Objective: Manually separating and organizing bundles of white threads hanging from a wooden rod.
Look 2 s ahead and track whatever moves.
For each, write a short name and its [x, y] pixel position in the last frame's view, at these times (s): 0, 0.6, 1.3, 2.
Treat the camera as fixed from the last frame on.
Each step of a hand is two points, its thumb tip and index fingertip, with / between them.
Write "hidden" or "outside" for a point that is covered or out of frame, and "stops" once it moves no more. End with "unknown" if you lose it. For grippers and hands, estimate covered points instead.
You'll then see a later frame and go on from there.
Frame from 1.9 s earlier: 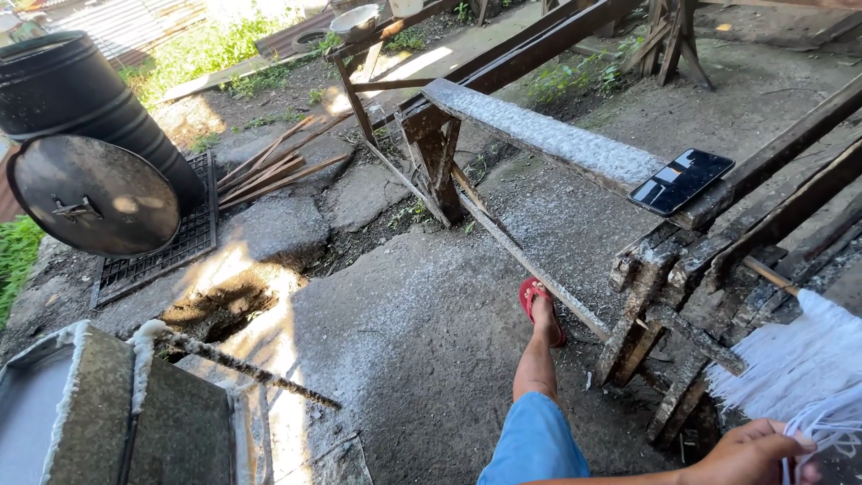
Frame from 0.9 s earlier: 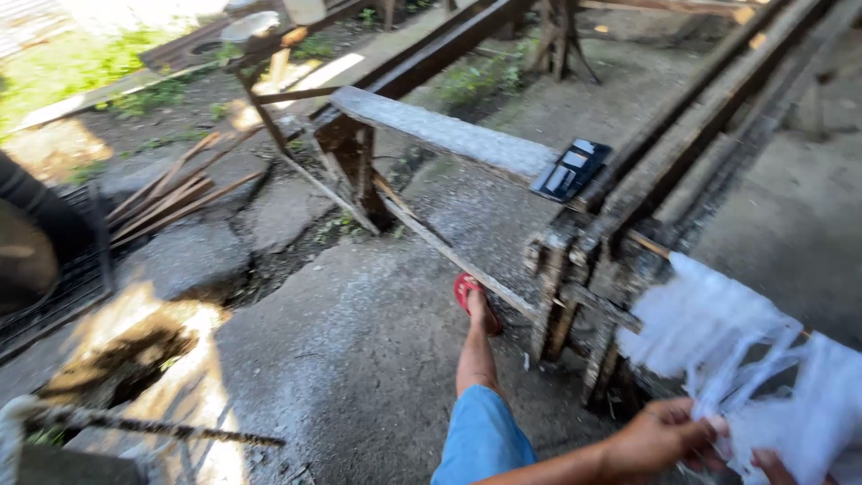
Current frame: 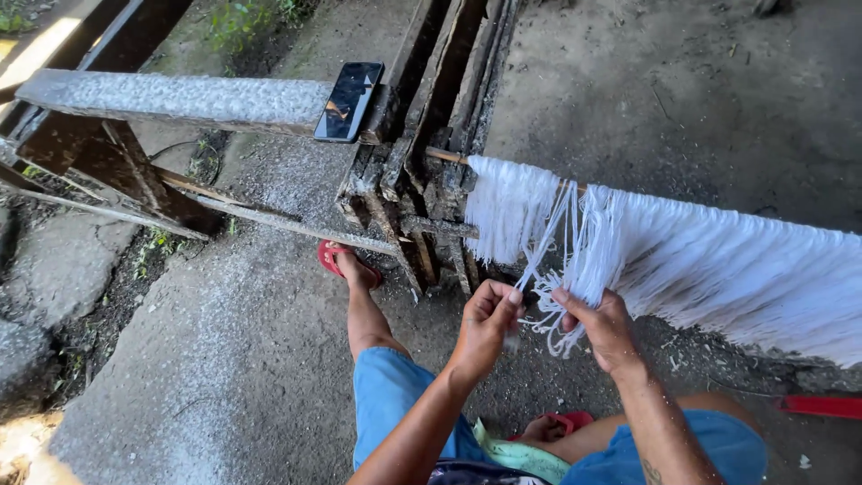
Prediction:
bundle of white threads: [586, 256] [584, 257] [586, 262] [636, 271]
left hand: [516, 291]/[518, 299] [523, 294]/[525, 300] [563, 283]/[562, 288] [547, 359]/[543, 371]
right hand: [552, 285]/[558, 298] [548, 294]/[549, 294] [556, 299]/[556, 306] [639, 325]/[626, 325]

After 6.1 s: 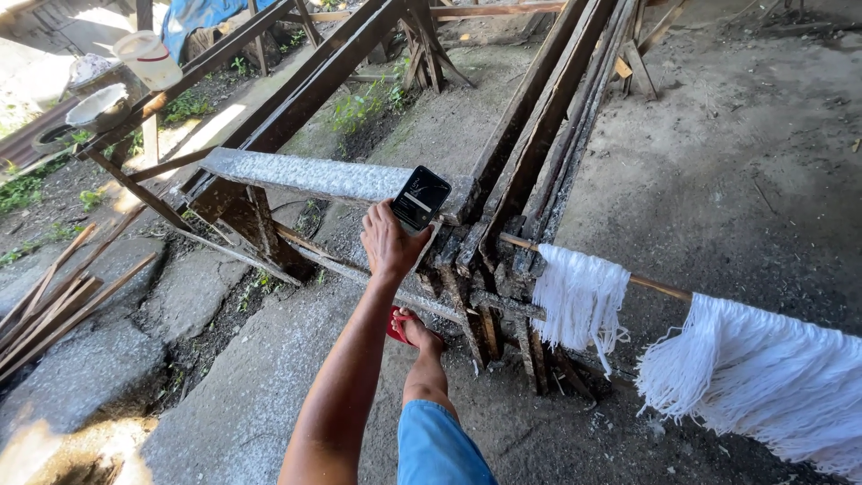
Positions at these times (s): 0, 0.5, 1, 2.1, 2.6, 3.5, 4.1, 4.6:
black smartphone: [420, 198] [421, 194] [432, 179] [421, 192] stops
bundle of white threads: [687, 357] [687, 357] [687, 357] [657, 313] [666, 318] [659, 324] [663, 359] [676, 369]
left hand: [431, 231]/[392, 204] [434, 221]/[395, 197] [443, 196]/[403, 195] [607, 294]/[590, 255] [599, 298]/[601, 262] [630, 294]/[602, 271] [615, 306]/[623, 278] [649, 370]/[620, 374]

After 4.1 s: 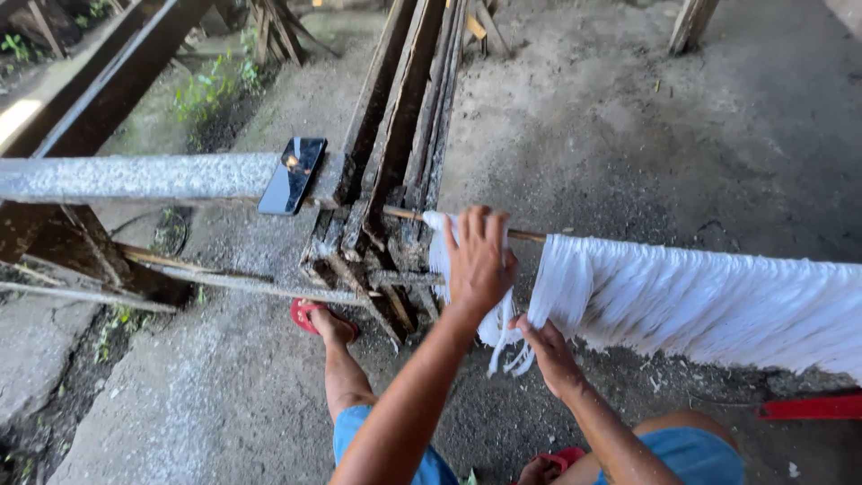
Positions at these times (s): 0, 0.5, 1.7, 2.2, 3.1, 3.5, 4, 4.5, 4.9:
bundle of white threads: [552, 290] [563, 294] [545, 282] [553, 275] [565, 274] [558, 292] [559, 285] [554, 285] [552, 286]
left hand: [506, 251]/[508, 224] [543, 302]/[521, 312] [550, 313]/[542, 315] [530, 298]/[534, 312] [510, 308]/[523, 327] [517, 312]/[500, 292] [542, 311]/[539, 314] [523, 303]/[525, 306] [508, 284]/[514, 283]
right hand: [520, 317]/[511, 320] [549, 350]/[535, 373] [554, 305]/[556, 310] [547, 296]/[545, 307] [534, 285]/[547, 306] [530, 328]/[540, 362] [552, 314]/[550, 310] [566, 299]/[565, 305] [571, 292]/[559, 287]

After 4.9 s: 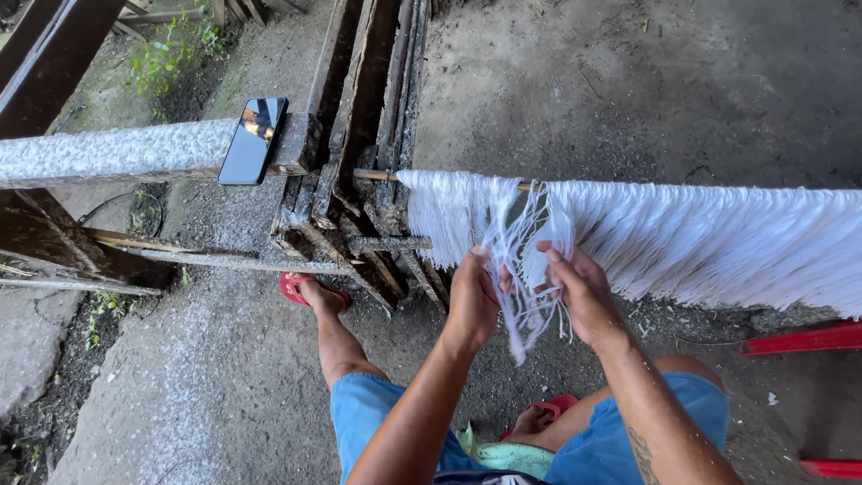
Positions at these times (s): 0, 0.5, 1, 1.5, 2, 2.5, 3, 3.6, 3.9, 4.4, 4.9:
bundle of white threads: [536, 245] [545, 223] [546, 243] [543, 254] [542, 247] [545, 249] [546, 251] [537, 263] [539, 254] stops
left hand: [490, 246]/[497, 245] [517, 219]/[520, 224] [507, 305]/[517, 315] [522, 292]/[517, 296] [529, 286]/[519, 292] [505, 285]/[506, 291] [510, 300]/[525, 300] [534, 317]/[529, 320] [531, 312]/[522, 314] [531, 322]/[520, 337] [520, 311]/[515, 315]
right hand: [555, 251]/[544, 246] [531, 233]/[529, 231] [537, 276]/[533, 287] [520, 295]/[518, 308] [541, 283]/[538, 279] [553, 286]/[542, 287] [540, 300]/[535, 305] [551, 339]/[548, 339] [529, 295]/[527, 295] [553, 290]/[558, 285] [524, 293]/[527, 300]

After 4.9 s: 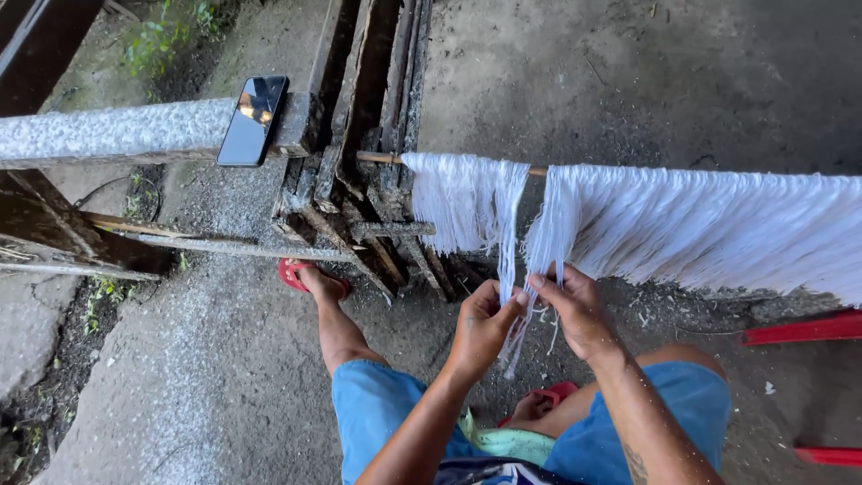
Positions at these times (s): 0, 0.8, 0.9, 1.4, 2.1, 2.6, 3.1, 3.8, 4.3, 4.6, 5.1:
left hand: [526, 292]/[521, 296] [509, 291]/[511, 289] [498, 282]/[503, 276] [504, 299]/[508, 313] [475, 270]/[481, 276] [515, 292]/[517, 311] [515, 285]/[516, 295] [511, 291]/[513, 297] [489, 296]/[492, 300] [502, 317]/[506, 332] [510, 347]/[519, 368]
right hand: [530, 275]/[533, 282] [567, 281]/[551, 291] [555, 292]/[543, 309] [559, 293]/[552, 310] [550, 263]/[546, 264] [543, 292]/[542, 292] [561, 289]/[562, 295] [535, 285]/[533, 292] [560, 282]/[560, 289] [572, 280]/[573, 274] [544, 294]/[539, 306]

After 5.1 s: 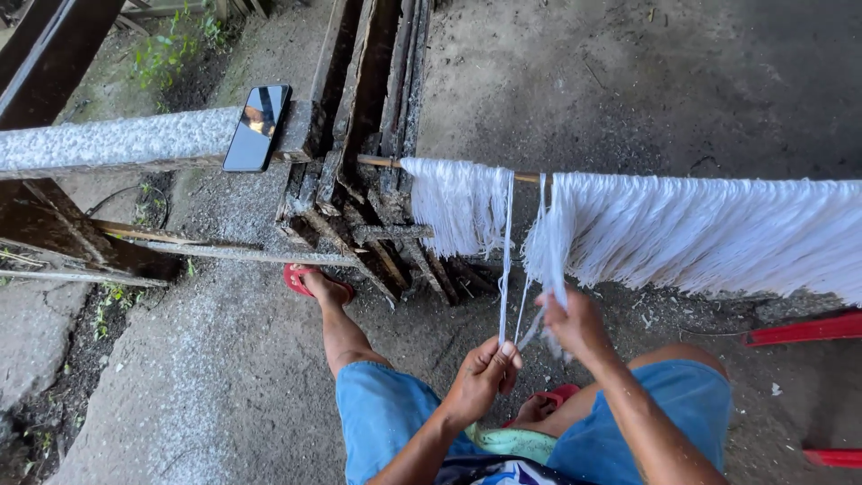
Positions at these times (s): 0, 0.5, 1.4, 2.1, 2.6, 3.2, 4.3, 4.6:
bundle of white threads: [551, 242] [544, 247] [595, 243] [526, 199] [546, 215] [545, 239] stops
left hand: [511, 346]/[520, 368] [518, 340]/[496, 357] [527, 347]/[525, 351] [496, 173]/[492, 163] [475, 191]/[485, 170] [524, 263]/[532, 269] [539, 284]/[536, 287] [553, 277]/[542, 283]
right hand: [545, 295]/[540, 307] [511, 311]/[511, 312] [614, 310]/[610, 332] [514, 191]/[514, 191] [528, 224]/[515, 234] [519, 326]/[515, 350] [554, 288]/[545, 289] [544, 296]/[542, 297]

